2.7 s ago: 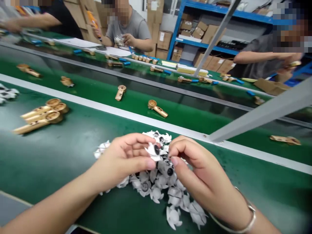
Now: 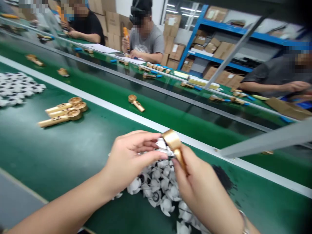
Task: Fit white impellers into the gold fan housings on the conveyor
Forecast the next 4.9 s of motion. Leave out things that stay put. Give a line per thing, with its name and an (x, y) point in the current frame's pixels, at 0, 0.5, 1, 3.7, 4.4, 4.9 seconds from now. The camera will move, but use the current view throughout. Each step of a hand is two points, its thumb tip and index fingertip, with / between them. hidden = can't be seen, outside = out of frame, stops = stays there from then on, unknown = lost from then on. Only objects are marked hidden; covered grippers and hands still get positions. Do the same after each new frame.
gold fan housing: (175, 147) (185, 124) (190, 113) (112, 87) stops
gold fan housing: outside outside outside outside outside (189, 121)
white impeller: hidden hidden hidden hidden (175, 144) (167, 120)

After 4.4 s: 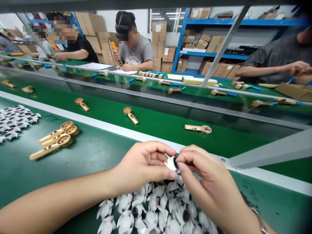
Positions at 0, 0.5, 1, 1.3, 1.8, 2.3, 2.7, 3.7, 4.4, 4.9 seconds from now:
gold fan housing: (198, 129) (190, 127) (181, 157) (181, 162) (185, 162) (184, 166) (181, 156) (180, 113) stops
white impeller: (172, 163) (158, 136) (166, 148) (169, 157) (169, 160) (168, 166) (166, 159) (182, 115) stops
left hand: (178, 178)/(174, 156) (160, 135)/(161, 130) (168, 157)/(167, 139) (169, 173)/(173, 147) (170, 176)/(174, 151) (174, 179)/(177, 158) (159, 163)/(163, 158) (112, 167)/(111, 159) (110, 169)/(114, 155) (112, 170)/(112, 161)
right hand: (182, 165)/(179, 171) (189, 123)/(192, 117) (181, 172)/(183, 145) (175, 176)/(173, 149) (177, 178)/(174, 153) (175, 179)/(167, 157) (169, 177)/(166, 145) (234, 222)/(225, 219) outside (185, 222)/(189, 223)

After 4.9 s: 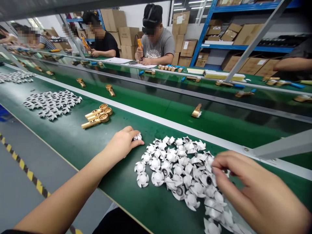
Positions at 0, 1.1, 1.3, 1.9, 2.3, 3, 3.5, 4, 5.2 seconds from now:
gold fan housing: (96, 121) (96, 121) (96, 121) (96, 121) (98, 123) (119, 119) (141, 131) (156, 139) (173, 108)
white impeller: (137, 137) (161, 147) (164, 148) (150, 141) (93, 150) (124, 139) (152, 136) (157, 140) hidden
left hand: (143, 140)/(141, 136) (131, 148)/(133, 132) (131, 150)/(131, 134) (111, 137)/(110, 124) (47, 139)/(51, 133) (81, 136)/(81, 127) (114, 141)/(98, 125) (127, 148)/(111, 129) (125, 153)/(124, 146)
right hand: (215, 172)/(217, 175) (134, 138)/(133, 144) (134, 138)/(134, 143) (116, 137)/(105, 134) (99, 122)/(98, 119) (105, 119)/(105, 113) (121, 139)/(114, 117) (136, 148)/(121, 119) (176, 113)/(176, 107)

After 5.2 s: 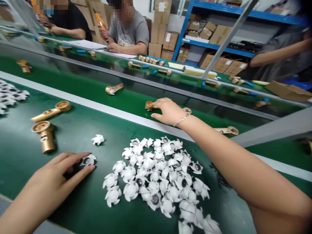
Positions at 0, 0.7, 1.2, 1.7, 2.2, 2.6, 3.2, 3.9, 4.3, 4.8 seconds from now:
gold fan housing: (153, 105) (123, 95) stops
gold fan housing: (186, 112) (186, 112) (186, 112) (186, 112) (186, 112) (186, 112) (186, 112) (161, 111) (167, 136) (165, 139)
white impeller: (88, 161) (126, 157) (158, 154) (152, 152) (164, 170) (163, 169) (154, 151) (122, 117) (137, 137) (132, 137)
right hand: (153, 113)/(154, 106) (224, 198)/(217, 195) (219, 185)/(218, 188) (221, 203)/(214, 198) (185, 174)/(182, 176) (173, 170)/(169, 173) (168, 159)/(153, 155) (147, 118)/(151, 99) (147, 144)/(145, 125) (148, 148)/(138, 128)

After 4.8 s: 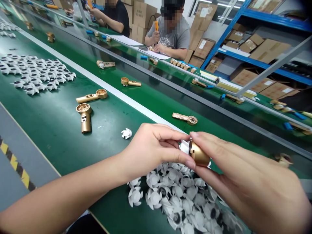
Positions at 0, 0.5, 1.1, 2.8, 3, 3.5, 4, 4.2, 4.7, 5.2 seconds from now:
gold fan housing: (199, 154) (195, 146) (190, 137) (164, 102) stops
gold fan housing: (185, 118) (185, 118) (185, 118) (185, 118) (185, 118) (185, 118) (185, 118) (126, 74) (187, 146) (188, 154)
white impeller: (185, 147) (176, 143) (189, 145) hidden hidden hidden hidden hidden hidden hidden
white impeller: hidden hidden hidden (170, 138) (193, 167) (191, 172) (146, 110) (141, 106) (168, 135) (174, 146)
left hand: (198, 168)/(196, 144) (196, 155)/(197, 139) (172, 110)/(192, 122) (171, 149)/(173, 133) (196, 183)/(198, 160) (203, 196)/(193, 165) (146, 105)/(149, 105) (139, 99)/(144, 101) (172, 153)/(169, 127) (181, 165)/(178, 142)
right hand: (202, 165)/(193, 139) (198, 153)/(178, 136) (182, 151)/(182, 126) (249, 204)/(255, 216) (236, 187)/(233, 193) (199, 169)/(197, 178) (143, 94)/(145, 89) (134, 87)/(137, 86) (174, 162)/(173, 123) (170, 168)/(175, 129)

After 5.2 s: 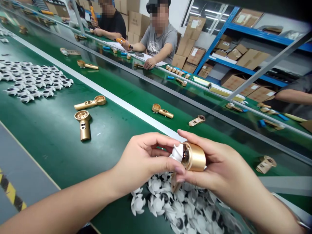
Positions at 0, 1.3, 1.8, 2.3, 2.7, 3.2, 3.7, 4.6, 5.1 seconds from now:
gold fan housing: (192, 160) (234, 149) stops
gold fan housing: (197, 120) (197, 120) (197, 120) (197, 120) (197, 120) (197, 120) (156, 97) (261, 169) (251, 166)
white impeller: hidden (161, 140) (163, 138) (166, 136) (245, 195) (237, 176) (169, 46) (249, 158) (239, 157)
left hand: (184, 171)/(181, 149) (165, 140)/(159, 136) unknown
right hand: (174, 174)/(176, 135) (256, 221)/(246, 217) outside outside (256, 202)/(263, 208) (250, 199)/(240, 189) (157, 94)/(158, 89) (257, 183)/(267, 153) (249, 179)/(254, 150)

